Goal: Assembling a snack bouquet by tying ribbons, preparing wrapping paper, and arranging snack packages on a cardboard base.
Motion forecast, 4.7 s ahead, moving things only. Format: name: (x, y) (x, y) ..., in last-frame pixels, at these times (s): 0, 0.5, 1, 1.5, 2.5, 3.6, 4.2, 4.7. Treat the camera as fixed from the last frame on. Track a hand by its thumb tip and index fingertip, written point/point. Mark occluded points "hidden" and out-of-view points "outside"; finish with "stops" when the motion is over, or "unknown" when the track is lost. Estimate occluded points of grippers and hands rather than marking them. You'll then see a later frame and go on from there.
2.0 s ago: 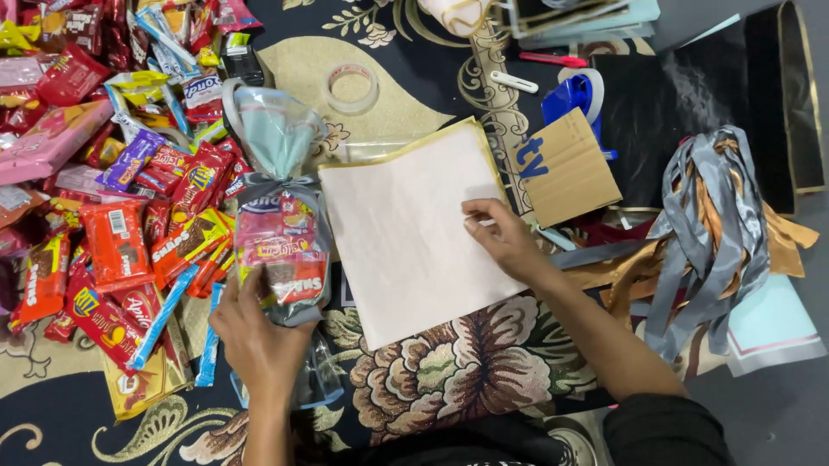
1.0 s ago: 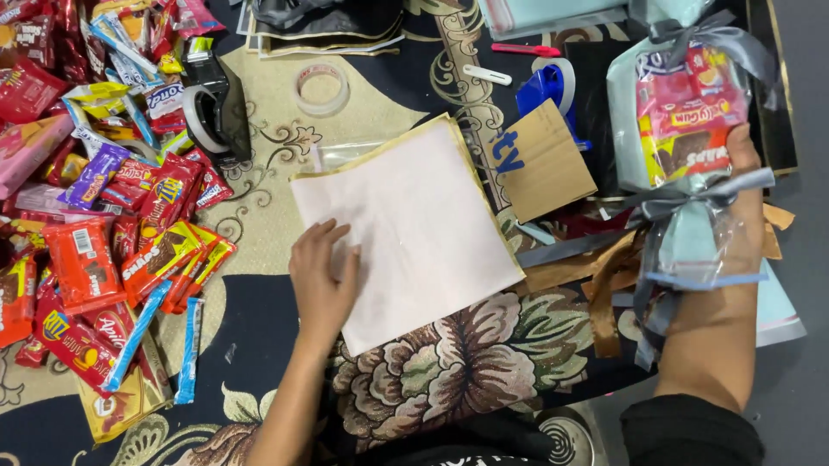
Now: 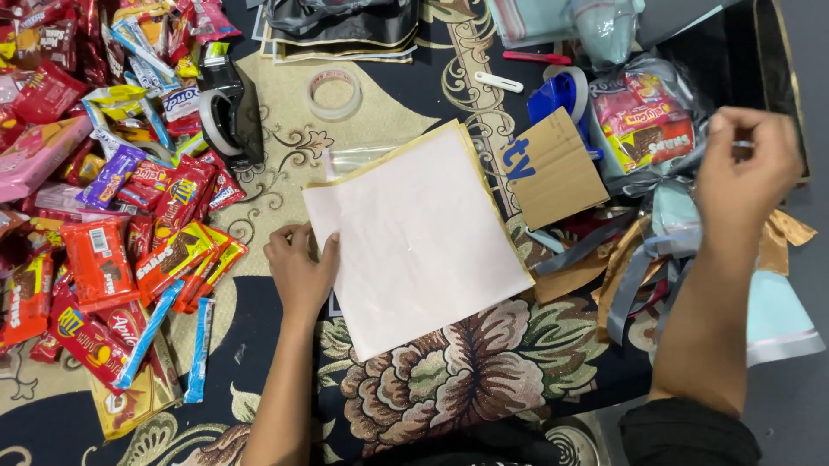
white gold-edged wrapping paper: (417, 238) (388, 231) (394, 231) (407, 215) (417, 202) (358, 234) (360, 291) (349, 289)
left hand: (334, 240)/(313, 229) (303, 229)/(293, 219) (292, 224)/(301, 219) (353, 287)/(336, 238) (312, 250)/(317, 225) (188, 234)/(111, 255) (186, 265)/(135, 254) (129, 260)/(118, 268)
right hand: (726, 122)/(721, 119) (462, 225)/(478, 200) (473, 221)/(474, 213) (492, 192)/(496, 197) (522, 187)/(501, 197) (467, 231)/(476, 197) (472, 255)/(477, 196) (496, 205)/(499, 203)

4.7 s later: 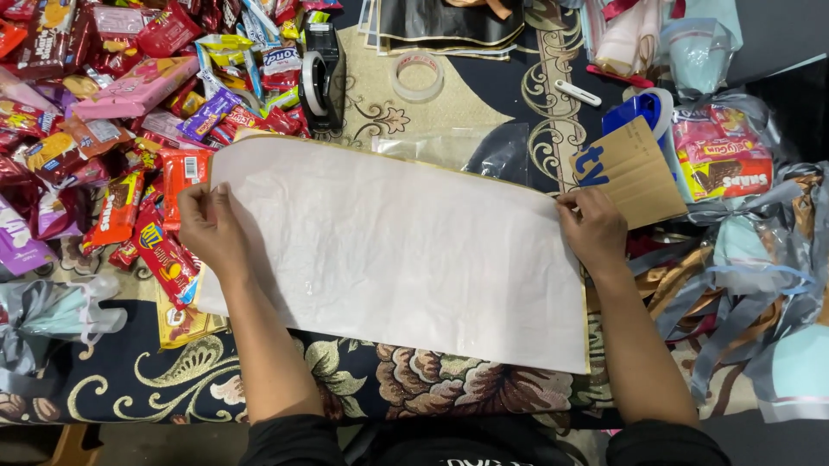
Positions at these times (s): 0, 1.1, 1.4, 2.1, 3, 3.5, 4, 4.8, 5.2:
white gold-edged wrapping paper: (402, 256) (448, 327) (446, 333) (445, 241) (443, 249) (445, 245) (446, 238) (441, 232) (441, 232)
cardboard square: (630, 175) (630, 175) (630, 175) (630, 175) (630, 175) (630, 175) (630, 175) (634, 189) (683, 135)
left hand: (221, 185)/(211, 190) (260, 236)/(280, 220) (274, 239)/(250, 241) (290, 220)/(262, 185) (344, 269)/(351, 245) (427, 210)/(427, 187) (435, 204)/(428, 178) (440, 208)/(437, 180) (409, 188)/(422, 168)
right hand: (558, 206)/(562, 204) (821, 312)/(709, 309) (601, 253)/(625, 280) (626, 184)/(645, 167) (550, 265)/(546, 246) (439, 250)/(438, 212) (487, 206)/(492, 171) (639, 175)/(651, 177) (743, 153)/(746, 157)

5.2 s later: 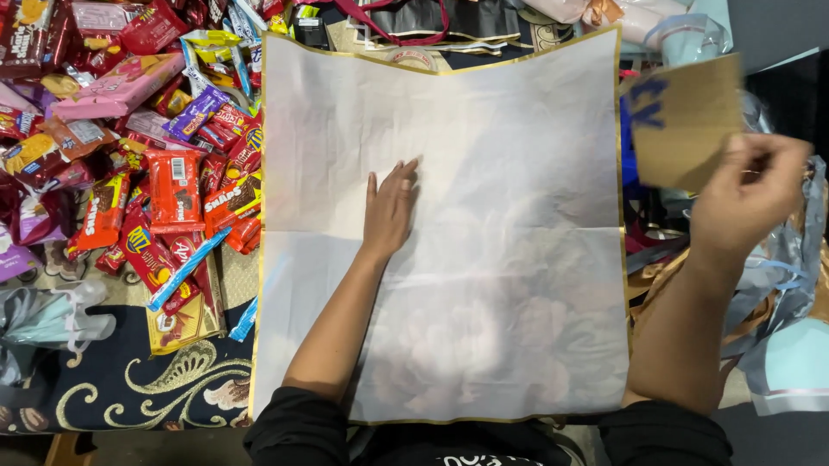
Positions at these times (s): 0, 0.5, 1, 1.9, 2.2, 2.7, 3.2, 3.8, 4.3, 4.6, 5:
cardboard square: (684, 123) (457, 218) (458, 203) (447, 216) (447, 218) (445, 217) (443, 220) (448, 218) (445, 218) (467, 206) (444, 229)
left hand: (405, 182)/(418, 162) (351, 171)/(396, 169) (375, 155)/(414, 162) (418, 203)/(424, 185) (425, 216)/(428, 192) (415, 205)/(415, 173) (391, 188)/(400, 178) (175, 186)/(165, 176) (176, 192)/(166, 187) (186, 186)/(180, 183) (194, 182)/(191, 180)
right hand: (742, 141)/(745, 145) (518, 179)/(516, 160) (471, 246)/(471, 197) (460, 223)/(456, 196) (444, 237)/(441, 201) (456, 226)/(468, 184) (458, 220)/(474, 185) (512, 185)/(511, 174) (454, 229)/(476, 174) (497, 199)/(515, 163) (501, 244)/(481, 232)

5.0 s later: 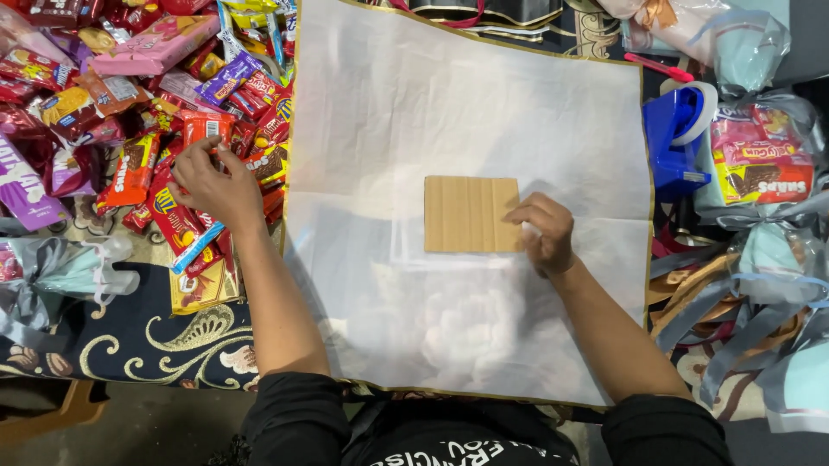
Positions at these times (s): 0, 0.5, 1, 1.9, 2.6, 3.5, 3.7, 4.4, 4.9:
red Ritz packet: (276, 118) (276, 118) (276, 118) (276, 118) (271, 85) (469, 201) (489, 174) (477, 184) (474, 185)
orange Snaps packet with barcode: (206, 132) (206, 132) (198, 141) (186, 157) stops
left hand: (221, 147)/(219, 145) (228, 148)/(224, 145) (232, 154)/(179, 137) (266, 144)/(262, 127) (274, 116)/(249, 104) (476, 190)/(484, 159) (453, 159)/(456, 143) (450, 186)/(455, 161) (449, 197)/(454, 161)
right hand: (525, 235)/(505, 222) (474, 238)/(501, 167) (474, 235)/(496, 168) (475, 232)/(489, 177) (475, 232)/(490, 178) (522, 185)/(528, 171) (539, 174)/(550, 164) (493, 207)/(506, 169) (494, 205)/(507, 169)

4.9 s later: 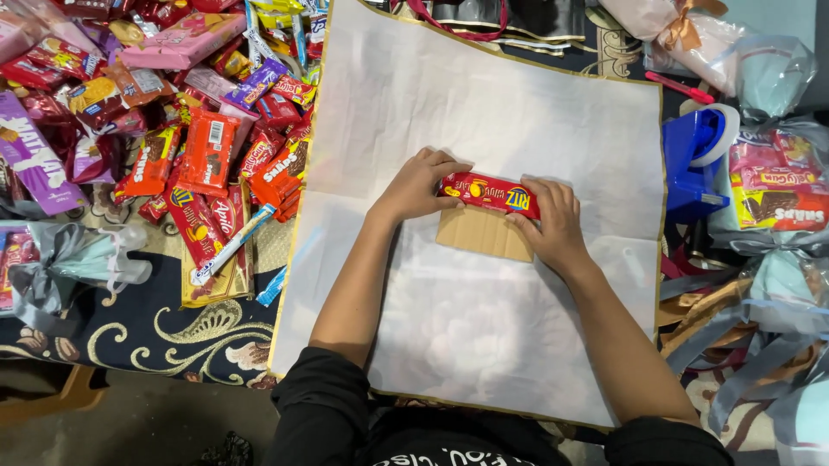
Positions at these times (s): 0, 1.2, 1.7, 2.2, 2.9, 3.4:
orange Snaps packet with barcode: (209, 153) (198, 125) (266, 148) stops
maroon Marie Susu packet: (214, 88) (214, 88) (209, 84) (179, 69) (504, 231) (497, 233)
left hand: (464, 205)/(470, 170) (221, 137)/(187, 125) (209, 106)/(193, 108) (182, 83)/(161, 88) (500, 263)/(505, 214) (474, 194)/(480, 174)
right hand: (508, 216)/(523, 180) (510, 210)/(526, 183) (510, 211)/(526, 182) (514, 210)/(529, 179) (532, 218)/(540, 193) (540, 228)/(547, 217)

